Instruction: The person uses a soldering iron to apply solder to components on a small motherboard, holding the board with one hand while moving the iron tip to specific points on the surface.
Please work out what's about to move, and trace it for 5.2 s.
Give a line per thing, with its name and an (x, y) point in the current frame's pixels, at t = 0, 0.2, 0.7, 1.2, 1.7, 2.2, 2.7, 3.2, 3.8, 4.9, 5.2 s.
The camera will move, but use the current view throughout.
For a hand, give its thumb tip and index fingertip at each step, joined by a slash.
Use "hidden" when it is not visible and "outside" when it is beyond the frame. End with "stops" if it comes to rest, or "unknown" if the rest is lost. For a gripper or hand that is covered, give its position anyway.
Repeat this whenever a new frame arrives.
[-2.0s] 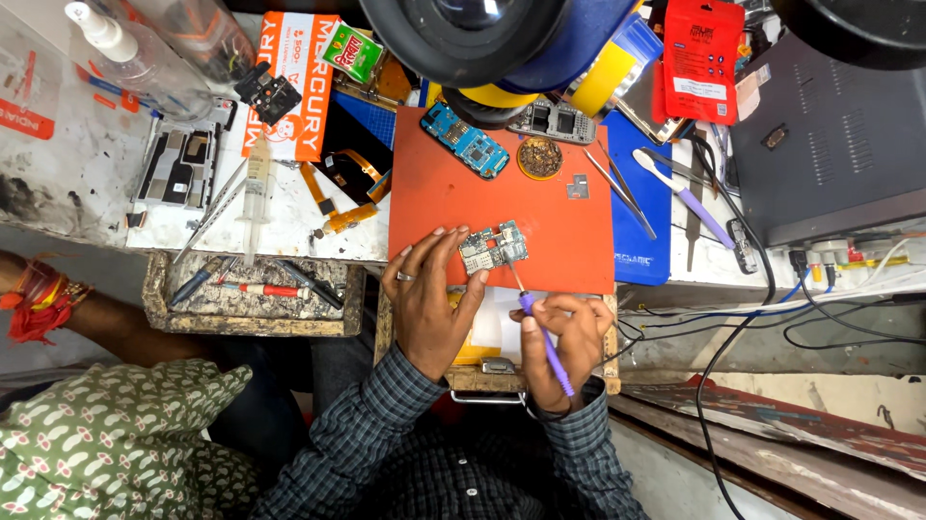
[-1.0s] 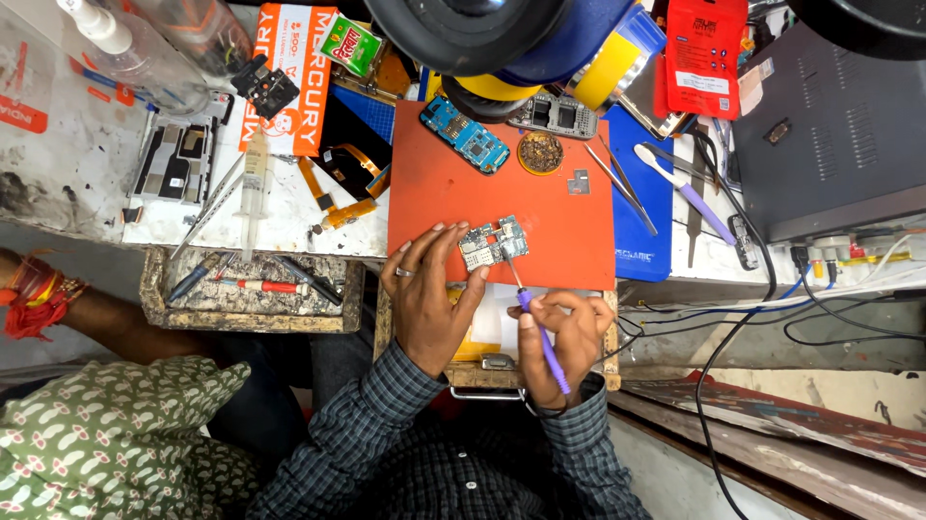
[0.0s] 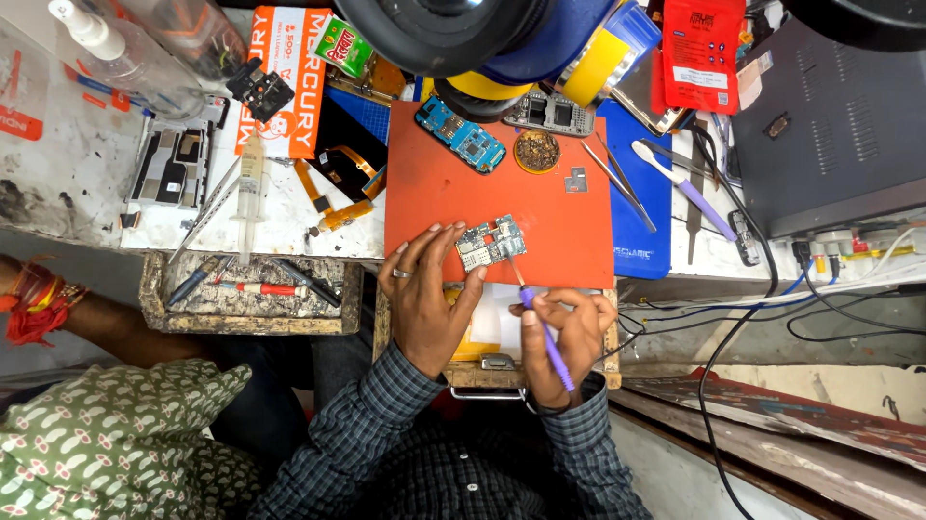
purple-handled tool with thin metal tip: (540, 326) (540, 326) (540, 329) (542, 327) (541, 328) (549, 325) (543, 326) (558, 323) (561, 322) (556, 324) (551, 329)
right hand: (526, 314)/(532, 305) (525, 313)/(532, 304) (529, 311)/(534, 304) (528, 315)/(535, 305) (531, 310)/(538, 306) (532, 312)/(539, 307) (537, 311)/(544, 308) (542, 312)/(549, 307) (546, 310)/(551, 308) (544, 313)/(546, 311) (540, 316)/(544, 314)

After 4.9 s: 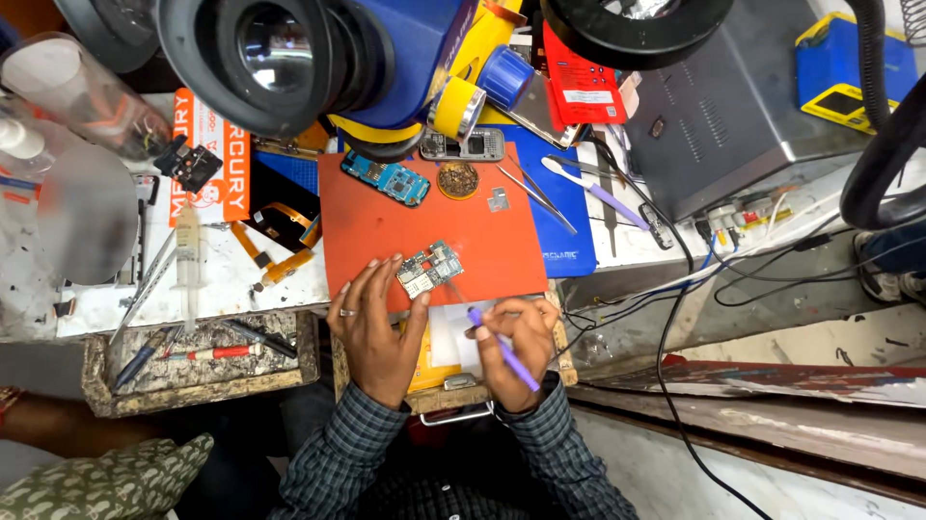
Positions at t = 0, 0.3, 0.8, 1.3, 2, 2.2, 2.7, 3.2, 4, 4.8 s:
purple-handled tool with thin metal tip: (493, 337) (489, 342) (502, 332) (531, 305) (517, 277) (644, 383) hidden hidden (502, 340) (494, 339)
left hand: (426, 299)/(395, 263) (423, 301)/(393, 265) (425, 300)/(395, 263) (418, 299)/(387, 262) (430, 291)/(396, 240) (423, 285)/(388, 235) (423, 293)/(390, 243) (424, 297)/(389, 249) (412, 291)/(372, 251) (411, 295)/(373, 255)
right hand: (482, 329)/(483, 326) (478, 331)/(481, 330) (490, 320)/(492, 314) (528, 311)/(518, 295) (472, 296)/(500, 264) (523, 343)/(568, 321) (560, 426)/(589, 390) (592, 450)/(598, 389) (492, 338)/(501, 324) (486, 337)/(491, 327)

